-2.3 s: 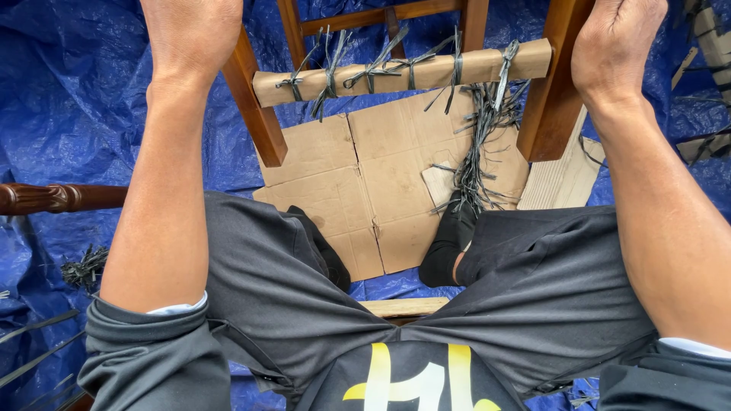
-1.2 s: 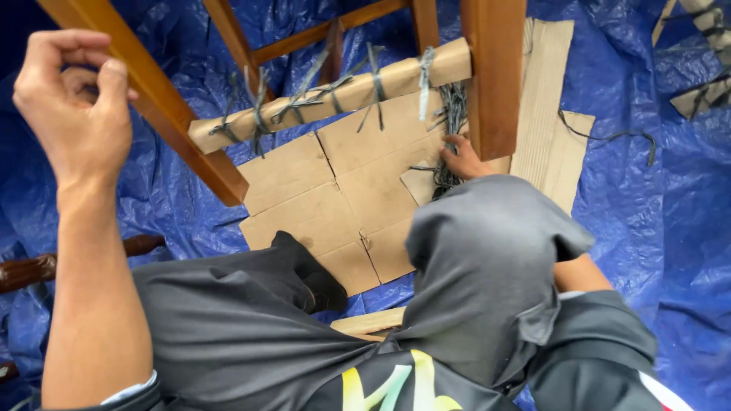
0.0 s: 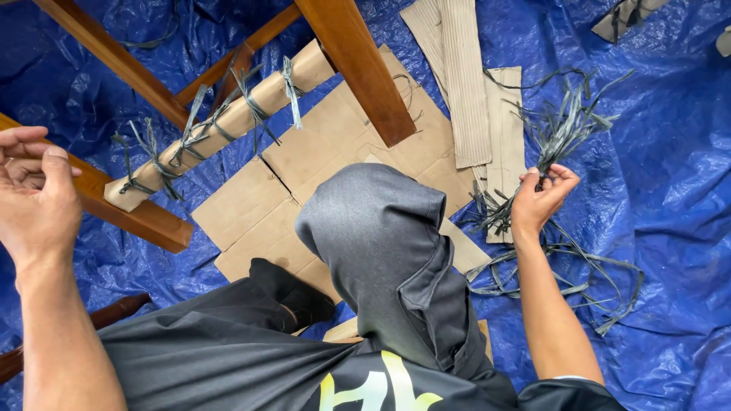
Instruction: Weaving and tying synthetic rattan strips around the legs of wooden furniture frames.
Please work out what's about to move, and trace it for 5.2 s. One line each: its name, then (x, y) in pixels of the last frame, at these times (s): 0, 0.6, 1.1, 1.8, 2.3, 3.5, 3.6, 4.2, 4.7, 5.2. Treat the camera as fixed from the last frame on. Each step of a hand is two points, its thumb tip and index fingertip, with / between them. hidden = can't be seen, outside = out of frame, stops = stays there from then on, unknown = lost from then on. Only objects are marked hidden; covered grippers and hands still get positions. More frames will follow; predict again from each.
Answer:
bundle of dark synthetic rattan strips: (546, 158) (432, 62) (404, 63) (604, 106) (545, 119) stops
long pale corrugated cardboard strip: (465, 80) (465, 80) (465, 80) (465, 80) (465, 80) outside outside (460, 41) (468, 19) (352, 1)
left hand: (51, 148)/(36, 131) (60, 151)/(45, 132) (65, 158)/(50, 141) (94, 140)/(80, 120) (114, 134)/(106, 119) (244, 114)/(262, 109) (266, 74)/(303, 77) (385, 24)/(377, 28) outside outside
right hand: (533, 171)/(551, 166) (425, 97)/(445, 80) (414, 110)/(421, 99) (568, 157)/(572, 157) (518, 162)/(529, 149) outside outside (534, 144)/(541, 132) (538, 172)/(545, 164) (441, 99)/(443, 78)

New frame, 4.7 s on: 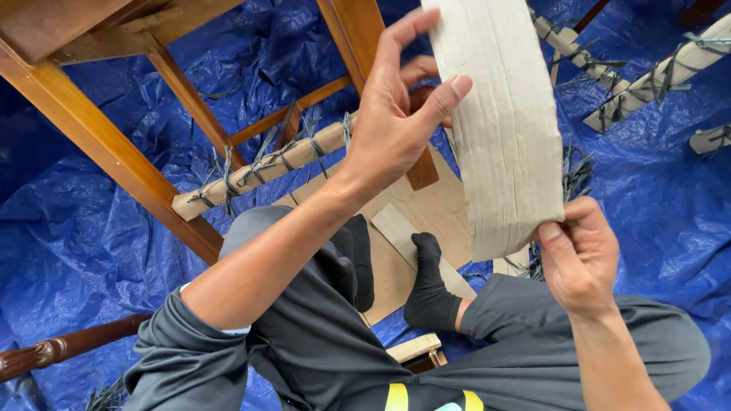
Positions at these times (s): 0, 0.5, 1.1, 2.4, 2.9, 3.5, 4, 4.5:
bundle of dark synthetic rattan strips: (574, 179) (574, 179) (574, 179) (574, 179) (568, 208) (589, 180) (507, 143) (497, 142)
long pale corrugated cardboard strip: (500, 114) (407, 91) (395, 90) hidden hidden (398, 113) (409, 114) (403, 117)
left hand: (459, 91)/(435, 24) (378, 56)/(354, 5) (373, 54)/(354, 12) unknown
right hand: (545, 229)/(551, 222) (465, 167)/(468, 151) (417, 167)/(436, 141) (533, 187)/(548, 182) (543, 228)/(568, 226) (550, 126)/(542, 133) (507, 122)/(504, 134) (511, 148)/(514, 159)

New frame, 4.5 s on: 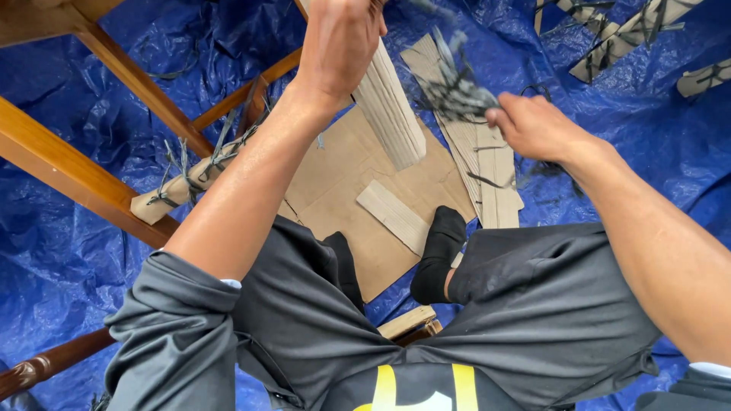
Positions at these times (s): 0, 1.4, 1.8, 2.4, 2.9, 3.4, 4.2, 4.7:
bundle of dark synthetic rattan strips: (485, 108) (418, 212) stops
long pale corrugated cardboard strip: (380, 91) (341, 114) (336, 98) (329, 97) (330, 94) (296, 97) stops
single dark rattan tie strip: (425, 7) hidden hidden (330, 79) (336, 89) (360, 104) (346, 97) (332, 85)
left hand: outside/(391, 3) (379, 26)/outside (346, 38)/outside (310, 89)/(323, 86) (314, 97)/(313, 97) (339, 106)/(327, 120) (338, 117)/(334, 127) (345, 124)/(340, 127)
right hand: (494, 112)/(497, 124) (394, 59)/(381, 70) (355, 75)/(374, 72) (354, 81)/(365, 64) (349, 82)/(395, 57) (374, 96)/(371, 97) (361, 99)/(344, 92) (351, 101)/(341, 86)

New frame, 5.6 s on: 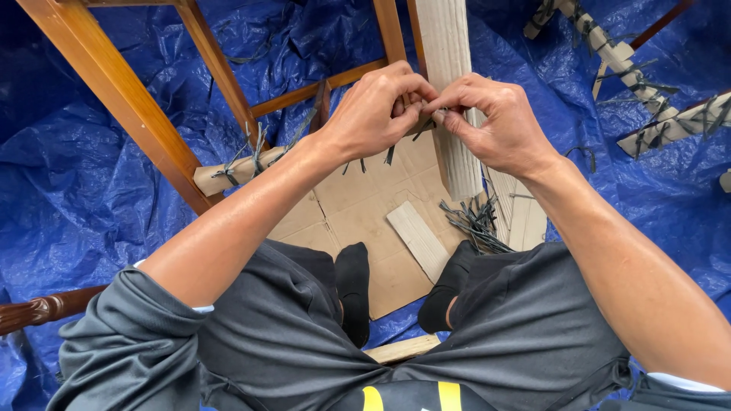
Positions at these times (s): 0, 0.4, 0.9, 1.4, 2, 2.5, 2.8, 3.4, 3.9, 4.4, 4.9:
single dark rattan tie strip: (427, 112) (433, 104) (431, 104) (440, 99) stops
left hand: (418, 110)/(431, 102) (427, 89)/(418, 119) (426, 92)/(420, 102) (405, 90)/(393, 101) (446, 111)/(451, 96) (422, 102)/(424, 90) (420, 95)/(422, 83) (371, 80)/(379, 68) (459, 237)/(472, 228) (256, 193)/(253, 184) (220, 201)/(211, 196)
right hand: (442, 120)/(429, 112) (444, 106)/(437, 104) (443, 110)/(437, 107) (468, 107)/(476, 112) (440, 96)/(451, 94) (453, 90)/(464, 86) (622, 14)/(610, 13) (525, 204)/(522, 201) (526, 214)/(525, 212) (543, 235)/(546, 226) (644, 234)/(651, 227)

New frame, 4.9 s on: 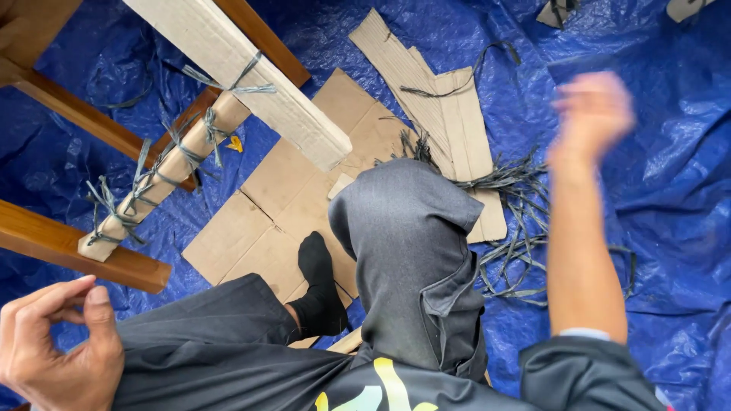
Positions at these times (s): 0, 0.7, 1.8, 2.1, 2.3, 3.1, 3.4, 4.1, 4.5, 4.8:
single dark rattan tie strip: (468, 82) (468, 82) (266, 24) (271, 11) (259, 17) (316, 12) (280, 23) (308, 45) (313, 49) (300, 28)
left hand: (99, 280)/(83, 282) (68, 316)/(44, 287) (214, 35)/outside (229, 41)/(236, 31) (196, 44)/(204, 47) (190, 76)/(194, 83) (197, 87)/(194, 94) (201, 74)/(210, 66) (198, 53)/(231, 91) (209, 60)/(224, 65)
right hand: (577, 109)/(579, 100) (469, 123)/(458, 111) outside outside outside (238, 37)/(213, 38) (218, 52)/(201, 46) (229, 69)/(204, 71) (225, 68)/(212, 73) (233, 57)/(219, 58)

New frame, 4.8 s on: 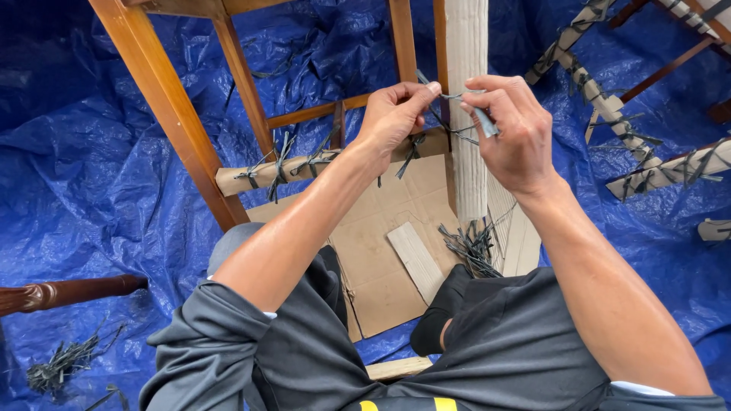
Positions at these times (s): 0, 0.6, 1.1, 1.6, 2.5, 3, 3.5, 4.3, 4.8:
left hand: (436, 91)/(436, 100) (429, 99)/(423, 107) (444, 92)/(436, 95) (442, 102)/(445, 90) (443, 103)/(451, 95) (448, 102)/(445, 101) (446, 89)/(454, 74) (439, 86)/(439, 84) (417, 105)/(424, 78)
right hand: (469, 103)/(468, 100) (466, 88)/(474, 91) (454, 96)/(452, 92) (456, 92)/(459, 93) (451, 102)/(450, 99) (461, 98)/(460, 91) (464, 85)/(467, 83) (472, 91)/(483, 94) (459, 125)/(495, 126)

